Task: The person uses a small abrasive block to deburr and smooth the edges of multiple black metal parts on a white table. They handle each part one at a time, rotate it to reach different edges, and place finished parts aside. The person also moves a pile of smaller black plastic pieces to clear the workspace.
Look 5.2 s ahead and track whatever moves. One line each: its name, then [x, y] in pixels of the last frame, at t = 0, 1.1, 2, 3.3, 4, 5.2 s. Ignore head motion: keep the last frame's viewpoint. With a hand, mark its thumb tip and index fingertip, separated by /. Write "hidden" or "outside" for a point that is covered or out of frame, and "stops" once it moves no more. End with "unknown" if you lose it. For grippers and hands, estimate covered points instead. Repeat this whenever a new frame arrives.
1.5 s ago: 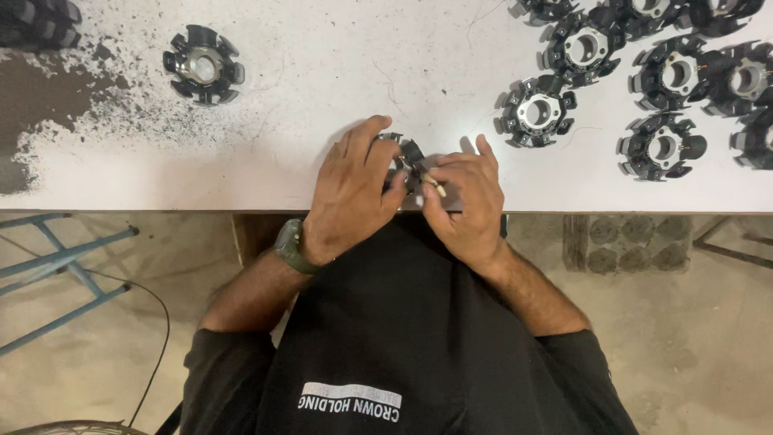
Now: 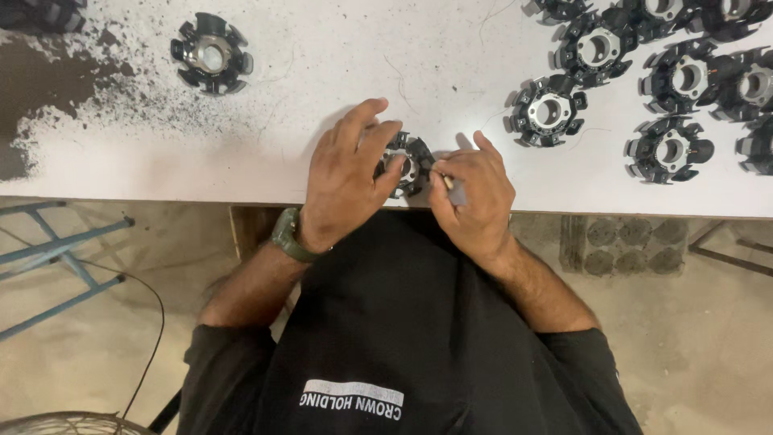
small abrasive block: [446, 180] [429, 192] [515, 96] [435, 188] [436, 186] [436, 180]
black spoked metal part: [403, 166] [402, 170] [495, 99] [558, 81] stops
black spoked metal part: [210, 56] [210, 56] [259, 72] [400, 165] [403, 165] [405, 172]
black spoked metal part: [547, 111] [547, 111] [568, 115] [618, 108] stops
left hand: [398, 162]/[393, 132] [381, 165]/[381, 158] [304, 100]/[225, 2] [401, 167]/[400, 152] [400, 166]/[396, 161] [396, 169]/[400, 159]
right hand: [434, 172]/[440, 165] [415, 181]/[418, 174] [512, 98]/[518, 91] [422, 178]/[427, 169] [425, 181]/[431, 171] [424, 171]/[429, 163]

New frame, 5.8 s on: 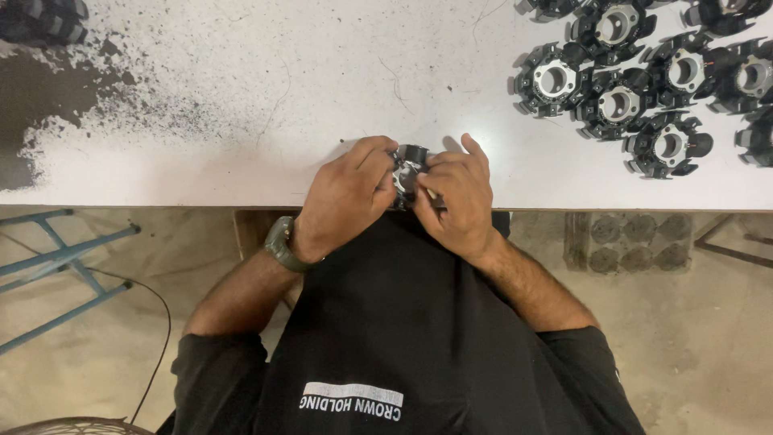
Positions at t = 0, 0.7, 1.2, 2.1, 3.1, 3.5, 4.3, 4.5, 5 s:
small abrasive block: [432, 196] [478, 151] [517, 125] [435, 192] [433, 195] [427, 194] [434, 191] [429, 197] [431, 197]
black spoked metal part: [407, 175] [460, 146] [494, 117] stops
right hand: [418, 185]/[423, 181] [466, 143]/[469, 137] [506, 120]/[513, 113] [430, 189]/[438, 182] [424, 189]/[426, 180] [421, 187]/[419, 181] [421, 181]/[424, 173] [416, 189]/[420, 182] [415, 188]/[421, 180]

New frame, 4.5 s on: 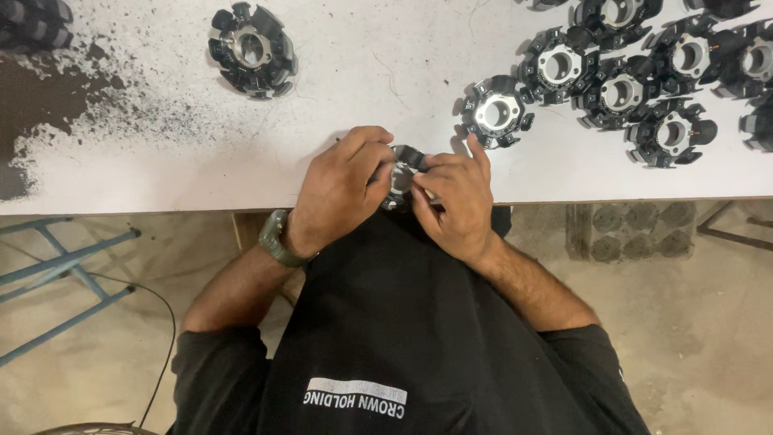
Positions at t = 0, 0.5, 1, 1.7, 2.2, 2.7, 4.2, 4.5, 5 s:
small abrasive block: [429, 193] [432, 193] [429, 200] [430, 207] [430, 207] [426, 199] [428, 175] stops
black spoked metal part: [402, 176] [407, 176] [404, 178] [406, 177] [406, 178] [407, 175] [562, 33] stops
black spoked metal part: [251, 50] [251, 50] [251, 50] [251, 50] [251, 50] [251, 50] [395, 154] stops
right hand: [415, 185]/[420, 179] [415, 184]/[421, 177] [413, 187]/[418, 183] [414, 191]/[420, 188] [416, 191]/[421, 188] [417, 176]/[419, 173] [423, 172]/[430, 161] stops

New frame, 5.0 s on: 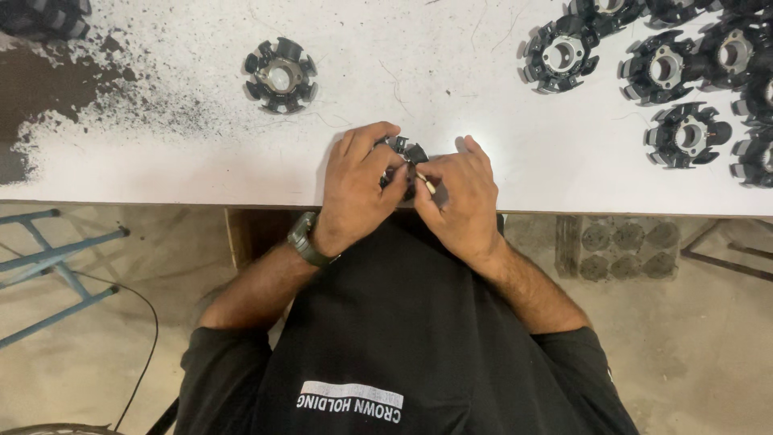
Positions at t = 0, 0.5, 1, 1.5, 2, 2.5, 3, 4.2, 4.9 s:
small abrasive block: [428, 185] [428, 190] [436, 179] [436, 184] [432, 193] [429, 206] [430, 210] [431, 201] [553, 128]
black spoked metal part: [399, 167] [399, 168] [399, 168] [402, 176] [410, 180] [409, 184] [413, 182] [415, 178] [540, 121]
black spoked metal part: [279, 76] [279, 76] [279, 76] [279, 76] [279, 76] [279, 76] [279, 76] [279, 76] [370, 145]
left hand: [402, 170]/[396, 164] [399, 172]/[393, 166] [395, 161]/[397, 143] [395, 165]/[398, 153] [395, 179]/[398, 169] [397, 175]/[396, 166] [388, 181]/[389, 175] [392, 179]/[391, 172] [382, 171]/[370, 88]
right hand: [420, 180]/[425, 170] [419, 183]/[420, 175] [426, 169]/[433, 161] [425, 175]/[428, 167] [418, 183]/[426, 176] [415, 195]/[421, 192] [416, 194]/[422, 191] [419, 185]/[418, 182] [543, 123]/[556, 119]

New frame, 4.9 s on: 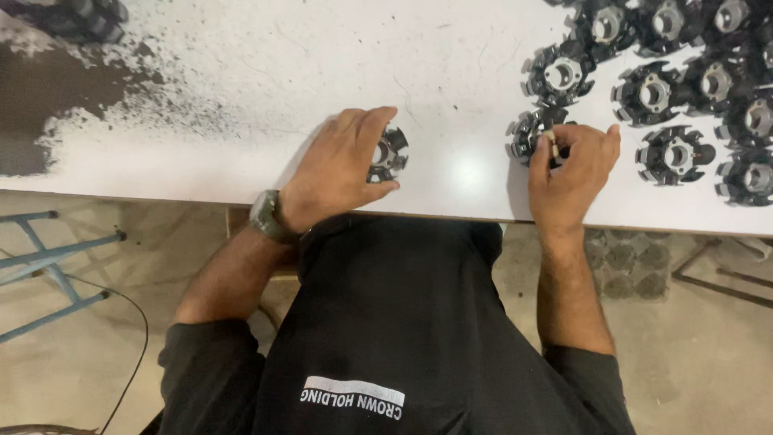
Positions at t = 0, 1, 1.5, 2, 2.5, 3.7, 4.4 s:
small abrasive block: [552, 145] [423, 183] [424, 186] [422, 187] [442, 177] [432, 193] [424, 199]
black spoked metal part: [380, 153] [396, 167] [396, 167] [397, 167] [396, 171] [399, 178] [404, 182]
left hand: [389, 180]/[382, 101] [401, 172]/[397, 164] [394, 173]/[391, 166] [396, 171]/[392, 165] [394, 172]/[384, 156] [385, 169]/[387, 158] [382, 177]/[381, 167]
right hand: [543, 141]/[554, 136] [416, 179]/[419, 168] [415, 180]/[417, 170] [412, 179]/[414, 171] [433, 173]/[441, 166] [417, 186]/[425, 179] [410, 192]/[415, 186]

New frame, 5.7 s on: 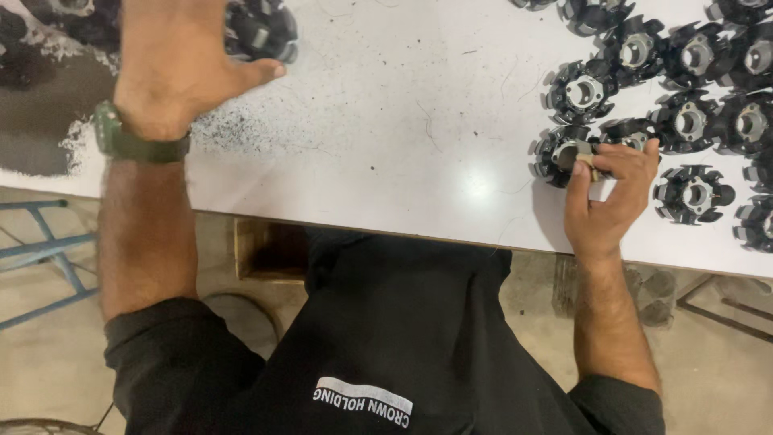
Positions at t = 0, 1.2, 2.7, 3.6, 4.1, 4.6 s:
small abrasive block: [588, 164] [461, 228] [459, 225] [469, 213] [465, 215] [455, 229]
black spoked metal part: [250, 21] [433, 205] [432, 203] [434, 200] [434, 205] [435, 210]
black spoked metal part: [262, 37] [295, 68] stops
left hand: [279, 68]/[247, 10] [434, 206]/[432, 196] [431, 206]/[428, 204] [425, 190]/[425, 175] [427, 195]/[434, 185] [414, 204]/[416, 196]
right hand: [582, 164]/[594, 162] [453, 222]/[461, 213] [451, 218]/[457, 211] [458, 202]/[468, 197] [453, 208]/[462, 199] [442, 219]/[450, 214]

